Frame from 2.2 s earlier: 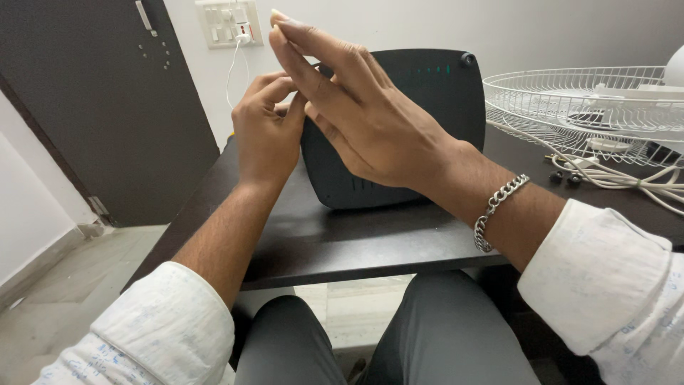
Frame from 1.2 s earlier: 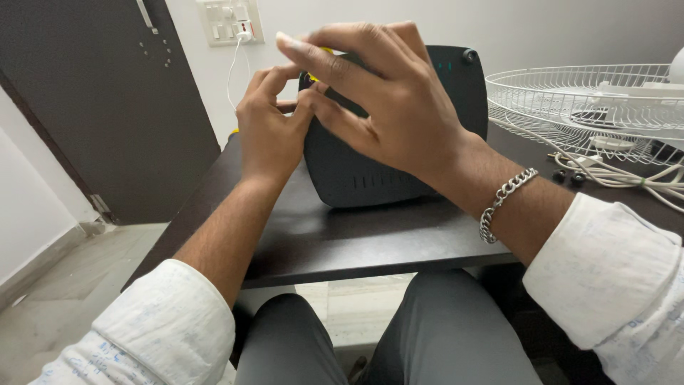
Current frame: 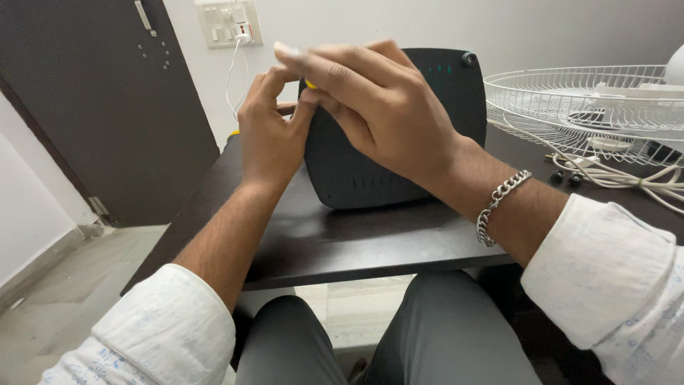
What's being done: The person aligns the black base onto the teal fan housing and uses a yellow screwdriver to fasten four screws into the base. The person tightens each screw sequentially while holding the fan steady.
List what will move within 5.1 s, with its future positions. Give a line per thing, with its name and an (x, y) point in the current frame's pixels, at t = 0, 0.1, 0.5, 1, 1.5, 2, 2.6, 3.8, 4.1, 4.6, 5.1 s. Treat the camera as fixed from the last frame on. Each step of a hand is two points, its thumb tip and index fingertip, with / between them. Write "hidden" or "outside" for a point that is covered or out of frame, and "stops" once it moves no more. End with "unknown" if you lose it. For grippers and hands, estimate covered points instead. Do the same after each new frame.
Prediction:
black fan base: (392, 127) (394, 128) (394, 128) (395, 127) (397, 125) (406, 124) (401, 124) (400, 129) stops
yellow screwdriver: (312, 82) (320, 71) (321, 71) (322, 72) (324, 72) (322, 72) (319, 72) (332, 76) (332, 76) (328, 76) (322, 65)
left hand: (316, 83)/(307, 69) (315, 82)/(307, 69) (314, 84)/(306, 73) (319, 84)/(308, 69) (326, 85)/(311, 65) (329, 91)/(313, 66) (327, 88)/(313, 57) (322, 85)/(312, 69) stops
right hand: (312, 100)/(289, 68) (311, 101)/(289, 78) (321, 97)/(294, 72) (322, 94)/(287, 67) (327, 87)/(304, 51) (309, 95)/(288, 78) (312, 91)/(308, 67) (321, 96)/(325, 71) (323, 97)/(326, 71) (325, 94)/(313, 56) (326, 77)/(300, 34)

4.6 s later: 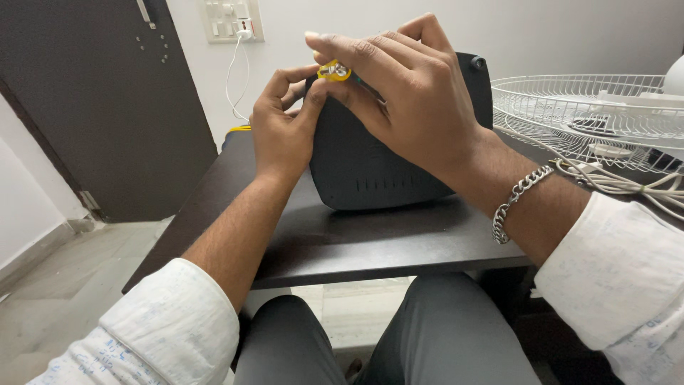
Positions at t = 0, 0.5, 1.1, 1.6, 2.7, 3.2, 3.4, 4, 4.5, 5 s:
yellow screwdriver: (335, 72) (329, 60) (328, 68) (323, 77) (323, 67) (315, 78) (340, 78) (336, 74) (337, 73) (330, 69)
right hand: (330, 90)/(321, 50) (333, 73)/(308, 28) (330, 80)/(316, 61) (324, 91)/(298, 57) (336, 76)/(311, 39) (327, 80)/(302, 63) (325, 102)/(323, 74) (331, 90)/(321, 61) (335, 86)/(330, 69) (336, 75)/(311, 36)

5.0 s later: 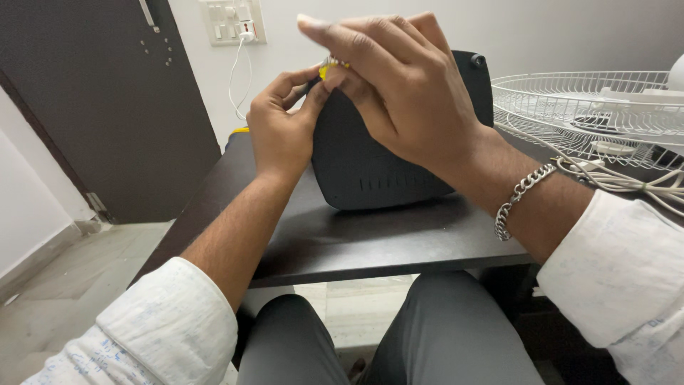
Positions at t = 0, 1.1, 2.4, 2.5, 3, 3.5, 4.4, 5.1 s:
yellow screwdriver: (331, 68) (322, 74) (325, 83) (326, 80) (542, 68) (556, 156) (563, 96) (446, 96)
black rubber foot with screw: hidden hidden (568, 176) (568, 176) (542, 172) (530, 171) (518, 112) (459, 16)
left hand: (329, 83)/(322, 70) (318, 82)/(318, 71) (320, 84)/(313, 77) (320, 83)/(314, 76) (328, 71)/(316, 65) (432, 58)/(430, 49) (423, 95)/(429, 106) (426, 167)/(503, 225)
right hand: (337, 75)/(312, 36) (338, 79)/(311, 59) (320, 97)/(317, 75) (319, 93)/(316, 70) (554, 2)/(540, 13) (548, 168)/(530, 157) (525, 116)/(521, 118) (482, 17)/(450, 42)

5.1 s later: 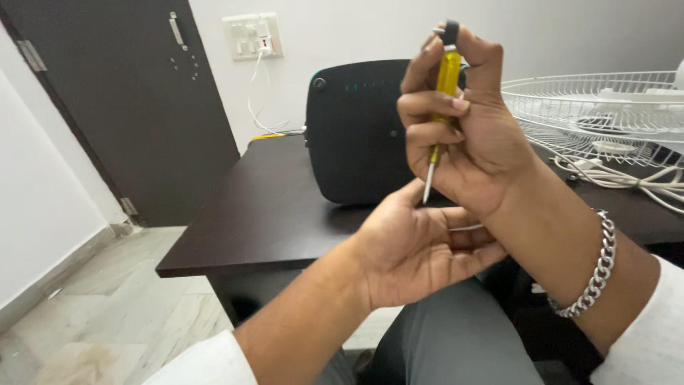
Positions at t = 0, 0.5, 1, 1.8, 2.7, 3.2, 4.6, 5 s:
black fan base: (391, 133) (391, 133) (391, 133) (391, 133) (406, 131) (406, 131) (404, 97) (411, 100)
yellow screwdriver: (444, 102) (548, 103) (503, 169) (480, 167) (379, 182) (380, 185) (530, 148) (538, 152)
black rubber foot with screw: (320, 83) (320, 83) (320, 83) (320, 83) (320, 83) (320, 83) outside (381, 0)
black rubber foot with screw: (450, 32) (519, 54) (472, 179) (454, 180) (355, 192) (356, 194) (486, 140) (495, 141)
left hand: (432, 167)/(505, 220) (357, 139)/(361, 153) (423, 162)/(412, 108) (331, 143)/(293, 123) (348, 179)/(348, 168) (350, 181)/(351, 170) (346, 70)/(320, 64) (353, 83)/(343, 78)
right hand: (473, 31)/(446, 54) (525, 55)/(508, 74) (474, 186)/(479, 179) (452, 182)/(453, 173) (359, 190)/(363, 185) (359, 193)/(365, 189) (493, 134)/(483, 147) (501, 133)/(493, 149)

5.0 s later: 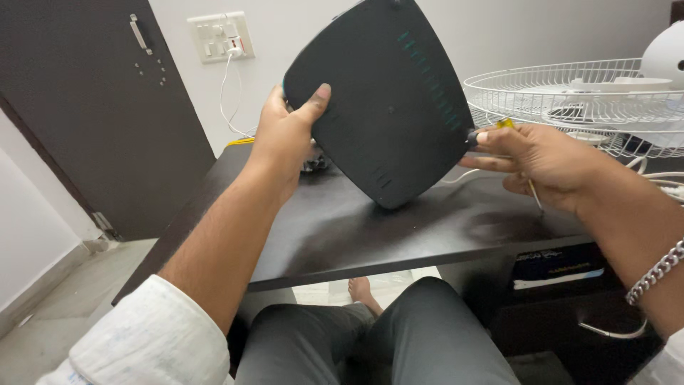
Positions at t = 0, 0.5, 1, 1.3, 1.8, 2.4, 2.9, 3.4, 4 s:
black fan base: (382, 104) (343, 82) (356, 87) (351, 88) (347, 96) (349, 135) (348, 142) (352, 142) (370, 137)
yellow screwdriver: (515, 148) (649, 161) (624, 164) (628, 121) (546, 116) (497, 138) (503, 114) (488, 147) (383, 189)
black rubber foot with screw: (343, 0) (296, 2) outside (299, 2) (285, 14) (269, 77) (265, 94) (269, 90) (286, 86)
black rubber foot with screw: (472, 138) (611, 182) (599, 176) (590, 127) (496, 127) (472, 153) (465, 129) (448, 162) (359, 198)
bundled white power cord: (654, 182) (595, 174) (574, 164) (573, 101) (499, 134) (481, 161) (514, 181) stops
left hand: (323, 87)/(313, 82) (277, 96)/(279, 98) (289, 104)/(288, 101) (287, 107)/(284, 101) (289, 124)/(282, 112) (303, 175)/(310, 169) (254, 213)/(281, 173) (293, 194)/(295, 170) (313, 189)/(309, 172)
right hand: (478, 131)/(470, 146) (612, 183)/(621, 178) (603, 182)/(611, 165) (589, 133)/(604, 122) (502, 134)/(506, 129) (475, 159)/(483, 154) (468, 133)/(472, 139) (452, 164)/(454, 167) (362, 204)/(365, 194)

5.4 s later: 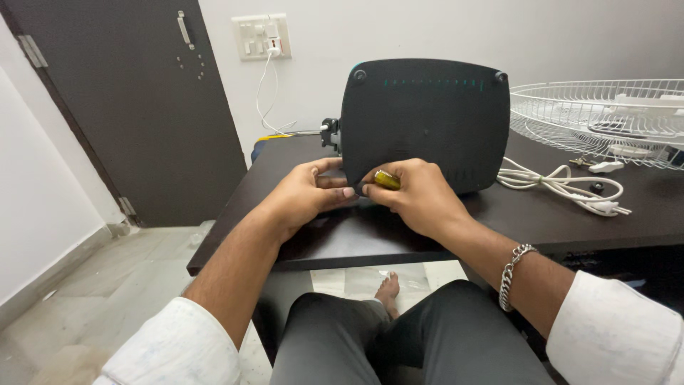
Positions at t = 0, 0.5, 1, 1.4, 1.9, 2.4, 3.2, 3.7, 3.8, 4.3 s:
yellow screwdriver: (387, 181) (383, 180) (385, 180) (383, 178) (407, 168) (397, 187) (386, 205) stops
left hand: (349, 192)/(351, 164) (354, 198)/(356, 167) (357, 190)/(343, 165) (356, 196)/(364, 177) (355, 193)/(362, 177) (350, 187)/(357, 176) stops
right hand: (367, 191)/(368, 184) (366, 190)/(371, 186) (364, 184)/(374, 183) (359, 183)/(371, 186) (380, 167)/(388, 169) (387, 181)/(385, 183) (366, 206)/(385, 195) (371, 205)/(370, 190) (371, 205)/(365, 189) (370, 209)/(363, 195)

